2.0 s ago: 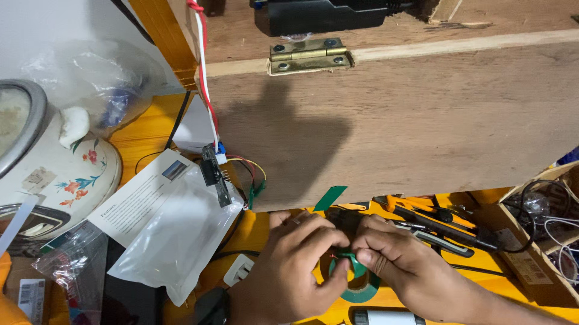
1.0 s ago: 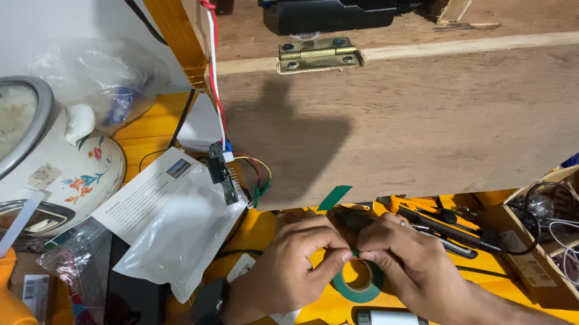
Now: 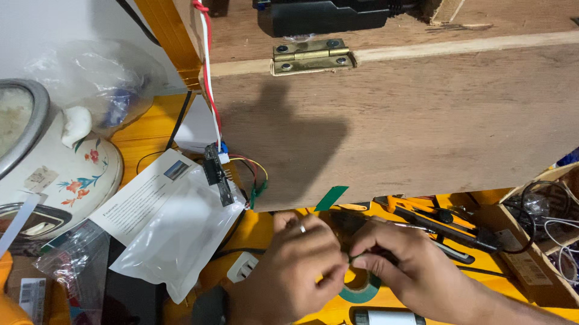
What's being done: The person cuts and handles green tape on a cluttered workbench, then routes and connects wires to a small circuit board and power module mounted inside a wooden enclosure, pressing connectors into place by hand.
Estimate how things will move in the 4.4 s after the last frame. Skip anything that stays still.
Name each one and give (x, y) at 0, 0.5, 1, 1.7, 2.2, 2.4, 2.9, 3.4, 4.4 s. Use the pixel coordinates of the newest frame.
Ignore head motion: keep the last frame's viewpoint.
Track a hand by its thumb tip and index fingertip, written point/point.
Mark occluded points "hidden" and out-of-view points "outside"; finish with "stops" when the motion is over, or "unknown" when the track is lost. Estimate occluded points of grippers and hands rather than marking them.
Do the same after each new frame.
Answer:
green tape strip: (350, 260) (348, 245) (357, 256) (355, 255) (354, 254) (354, 253) (351, 255) (348, 243) (344, 246)
red and black wires with connector: (348, 260) (348, 254) (352, 255) (348, 253) (351, 252) (352, 252) (350, 254) (347, 243) (343, 245)
left hand: (343, 272)/(331, 276) (342, 258)/(331, 257) (341, 268)/(344, 250) (341, 259)/(339, 247) (345, 285)/(337, 276) (341, 271)/(339, 258) (343, 261)/(342, 251) (335, 259)/(338, 235) (333, 251)/(330, 244)
right hand: (357, 265)/(356, 255) (358, 254)/(357, 241) (361, 254)/(362, 255) (362, 268)/(362, 251) (358, 262)/(358, 257) (359, 257)/(360, 248) (358, 256)/(358, 249) (357, 245)/(360, 241) (355, 249)/(358, 246)

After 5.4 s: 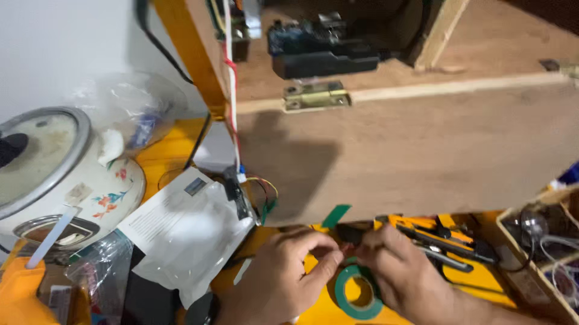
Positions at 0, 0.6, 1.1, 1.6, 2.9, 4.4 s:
green tape strip: (336, 216) (336, 216) (336, 216) (336, 216) (329, 244) (333, 245)
red and black wires with connector: (348, 250) (339, 262) (342, 265) (344, 269) (340, 262) (333, 267)
left hand: (335, 259)/(331, 254) (329, 268)/(323, 258) (333, 270)/(331, 262) (333, 271)/(334, 262) (328, 265)/(331, 265) (325, 266)/(320, 255)
right hand: (372, 272)/(357, 259) (353, 273)/(352, 264) (353, 272)/(355, 266) (339, 248)/(327, 234) (348, 272)/(334, 257) (349, 273)/(336, 260)

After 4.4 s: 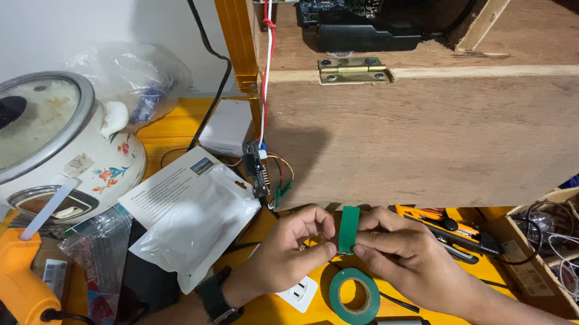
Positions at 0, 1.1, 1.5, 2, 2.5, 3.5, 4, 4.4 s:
green tape strip: (348, 229) (352, 228) (352, 232) (351, 227) (345, 225) (356, 259) (355, 264) (351, 256)
left hand: (337, 251)/(332, 240) (337, 253)/(332, 235) (339, 255)/(332, 234) (344, 254)/(323, 235) (345, 257)/(330, 237) (348, 262)/(346, 252) (347, 261)/(345, 260) (341, 249)/(341, 259)
right hand: (361, 259)/(348, 245) (363, 251)/(344, 244) (362, 258)/(344, 247) (356, 254)/(347, 225) (355, 256)/(353, 246) (365, 260)/(364, 260) (361, 264)/(361, 261) (360, 272)/(354, 250)

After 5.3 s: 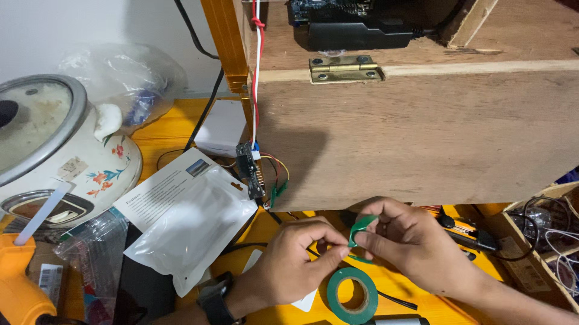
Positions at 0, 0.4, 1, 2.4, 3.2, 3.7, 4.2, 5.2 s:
green tape strip: (361, 227) (352, 236) (342, 227) (352, 248) (359, 235) (346, 253) (356, 261) (358, 258)
red and black wires with connector: (350, 246) (343, 248) (345, 249) (346, 250) (344, 248) (344, 251) (348, 257) (350, 260)
left hand: (344, 254)/(342, 251) (338, 253)/(334, 251) (341, 253)/(334, 253) (341, 253)/(341, 251) (338, 250)/(334, 251) (341, 252)/(332, 249) (344, 256)/(339, 253) (349, 267)/(341, 261)
right hand: (361, 242)/(357, 228) (356, 260)/(367, 242) (361, 260)/(352, 238) (358, 250)/(361, 242) (352, 250)/(370, 227) (355, 257)/(357, 252) (358, 258)/(364, 262) (363, 250)/(361, 254)

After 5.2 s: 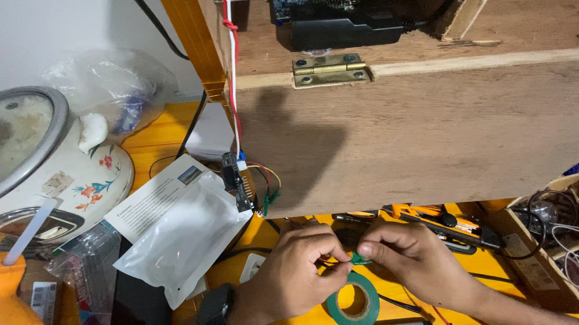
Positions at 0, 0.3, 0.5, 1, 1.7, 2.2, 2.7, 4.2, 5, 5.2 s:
green tape strip: (359, 258) (355, 244) (358, 237) (352, 258) (356, 261) (355, 256) (354, 257) (356, 250) stops
red and black wires with connector: (351, 262) (351, 254) (353, 250) (349, 255) (353, 259) (352, 257) (353, 257) (361, 248) (365, 252) (364, 253)
left hand: (349, 269)/(341, 263) (348, 259)/(340, 254) (347, 256)/(343, 253) (344, 262)/(340, 260) (343, 260)/(341, 255) (344, 263)/(335, 264) (353, 263)/(345, 260) (348, 253)/(340, 256) (347, 250)/(346, 245) (348, 251)/(345, 248)
right hand: (364, 250)/(363, 254) (367, 242)/(356, 235) (367, 265)/(368, 246) (360, 260)/(356, 252) (358, 279)/(355, 258) (360, 249)/(363, 258) (359, 253)/(361, 253) (361, 259)/(354, 248) (354, 275)/(362, 238) (358, 267)/(360, 248)

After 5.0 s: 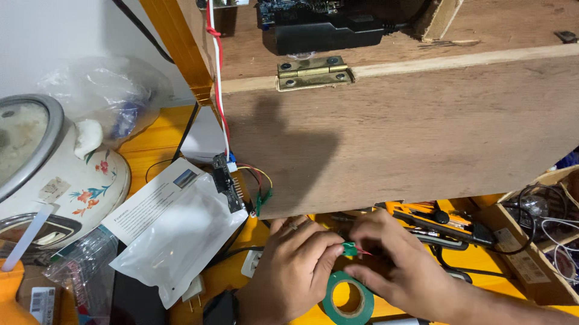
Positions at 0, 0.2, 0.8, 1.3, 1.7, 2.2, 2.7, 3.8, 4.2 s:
green tape strip: (350, 248) (350, 250) (349, 249) (345, 252) (347, 255) (347, 253) hidden (358, 252) (406, 218)
red and black wires with connector: (356, 250) (356, 251) (348, 250) (345, 252) (347, 255) (347, 253) (349, 256) (380, 234) (410, 207)
left hand: (339, 249)/(337, 244) (339, 249)/(336, 247) (341, 257)/(331, 256) (342, 260)/(333, 257) (344, 262)/(335, 260) (344, 260)/(336, 255) (344, 264)/(345, 251) (346, 258)/(343, 249) (346, 272)/(340, 250)
right hand: (347, 273)/(353, 236) (351, 265)/(352, 246) (355, 247)/(356, 246) (351, 253)/(357, 250) (355, 255)/(354, 249) (351, 253)/(354, 253) (353, 260)/(356, 254) (475, 210)/(443, 211) (467, 237)/(437, 239)

